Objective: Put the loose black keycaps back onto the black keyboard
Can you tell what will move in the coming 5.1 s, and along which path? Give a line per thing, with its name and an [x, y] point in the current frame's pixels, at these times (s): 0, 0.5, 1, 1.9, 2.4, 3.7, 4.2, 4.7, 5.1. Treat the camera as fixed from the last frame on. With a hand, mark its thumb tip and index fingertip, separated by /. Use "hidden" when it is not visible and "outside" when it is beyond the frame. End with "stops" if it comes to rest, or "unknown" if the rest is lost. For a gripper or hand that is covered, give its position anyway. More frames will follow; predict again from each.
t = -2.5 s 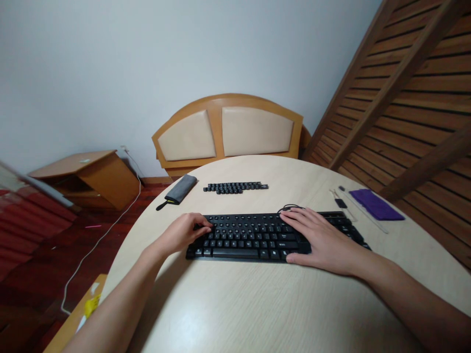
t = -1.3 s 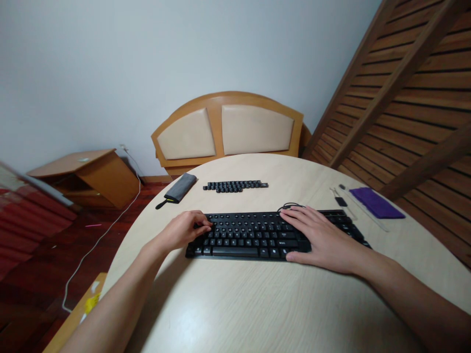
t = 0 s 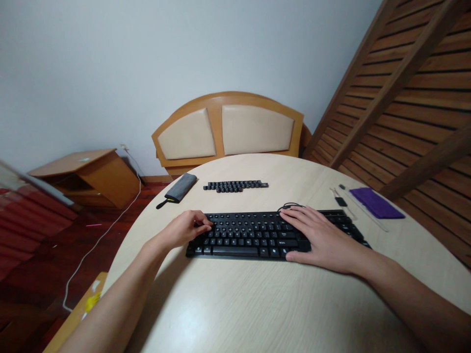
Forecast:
black keycap: [219, 190] [219, 190] [219, 190] [216, 193] [216, 217] [218, 227] stops
left hand: [211, 227]/[210, 229] [210, 228]/[211, 231] [211, 215]/[212, 218] [214, 196]/[215, 193] [214, 219]/[216, 216] [215, 227]/[219, 226] [214, 228]/[220, 228] [218, 227]/[221, 230] [219, 226]/[219, 233]

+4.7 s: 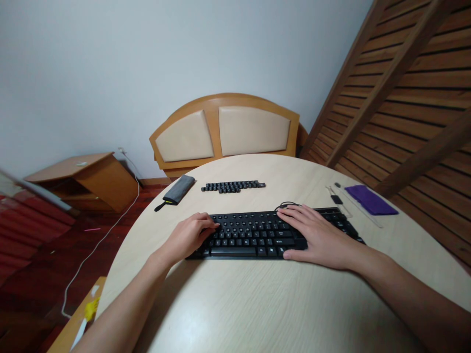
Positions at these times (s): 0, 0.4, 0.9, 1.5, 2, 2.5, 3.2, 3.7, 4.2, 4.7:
black keycap: [238, 190] [238, 190] [238, 190] [238, 190] [238, 190] [241, 194] [244, 219] [246, 223] stops
left hand: [216, 228]/[219, 231] [218, 227]/[218, 233] [213, 229]/[218, 230] [230, 232]/[227, 212] [233, 233]/[228, 213] [233, 234]/[228, 213] [234, 240]/[243, 230] stops
right hand: [285, 254]/[275, 214] [285, 254]/[275, 214] [285, 254]/[277, 214] [279, 238]/[276, 217] [242, 196]/[240, 189] [242, 197]/[242, 194] [246, 223]/[246, 224] [248, 227]/[247, 226] stops

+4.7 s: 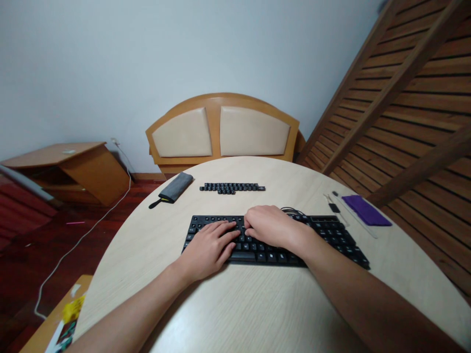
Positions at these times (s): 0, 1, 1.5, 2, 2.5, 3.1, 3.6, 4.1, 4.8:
black keycap: [233, 192] [233, 192] [233, 192] [233, 192] [233, 192] [233, 192] [238, 212] [239, 227] [238, 229]
left hand: [232, 243]/[240, 233] [232, 244]/[241, 234] [233, 244]/[241, 234] [232, 245]/[242, 233] [233, 243]/[234, 221] [234, 243]/[230, 219] [234, 243]/[229, 219] [232, 243]/[233, 223] [233, 244]/[233, 225]
right hand: [248, 230]/[250, 230] [246, 228]/[248, 226] [246, 228]/[248, 227] [246, 228]/[246, 227] [243, 219]/[245, 220] [235, 195]/[235, 191] [240, 215]/[239, 216] [242, 230]/[241, 230] [241, 233]/[239, 228]

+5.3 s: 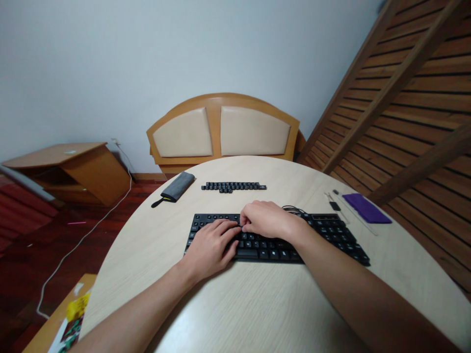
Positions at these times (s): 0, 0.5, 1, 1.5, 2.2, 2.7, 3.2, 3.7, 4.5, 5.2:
black keycap: [222, 191] [222, 191] [222, 191] [222, 191] [222, 191] [220, 191] [216, 194] [221, 224] [221, 227] [222, 228]
left hand: [236, 242]/[242, 231] [235, 242]/[245, 235] [235, 240]/[244, 236] [235, 240]/[243, 238] [218, 203]/[220, 202] [219, 194]/[220, 189] [216, 195]/[217, 194] [222, 226]/[223, 225] [218, 228]/[224, 227] [218, 229]/[223, 228]
right hand: [245, 228]/[244, 227] [245, 227]/[245, 227] [244, 224]/[246, 227] [243, 224]/[242, 225] [245, 227]/[244, 227] [245, 226]/[244, 224] [247, 225]/[245, 226] [253, 222]/[242, 228] [233, 224]/[224, 226] [233, 227]/[223, 229]

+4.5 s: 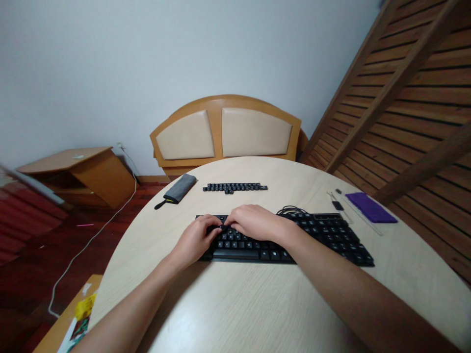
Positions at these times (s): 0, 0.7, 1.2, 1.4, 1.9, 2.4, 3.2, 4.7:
left hand: [220, 228]/[225, 228] [219, 230]/[224, 229] [220, 231]/[227, 229] [219, 231]/[226, 231] [221, 230]/[224, 233] [220, 230]/[223, 233] [220, 229]/[224, 233] [229, 248]/[230, 219]
right hand: [234, 225]/[225, 227] [234, 227]/[224, 230] [234, 231]/[227, 232] [234, 231]/[227, 233] [234, 234]/[228, 231] [240, 266]/[233, 217] [241, 264]/[233, 218] [237, 263]/[234, 216]

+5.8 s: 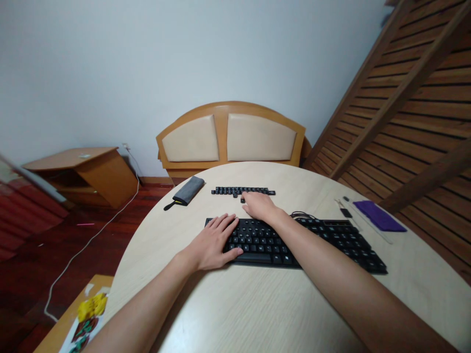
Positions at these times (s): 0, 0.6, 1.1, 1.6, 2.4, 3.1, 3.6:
black keycap: [243, 200] [246, 213] [246, 228] [246, 231] stops
left hand: [242, 252]/[241, 221] [242, 252]/[242, 222] [240, 252]/[242, 223] [240, 252]/[242, 223] [240, 251]/[246, 240] stops
right hand: [244, 205]/[243, 199] [247, 216]/[245, 216] [248, 230]/[246, 230] [249, 233]/[247, 231] [249, 232]/[249, 231] [245, 228]/[244, 232] [248, 232]/[249, 233]

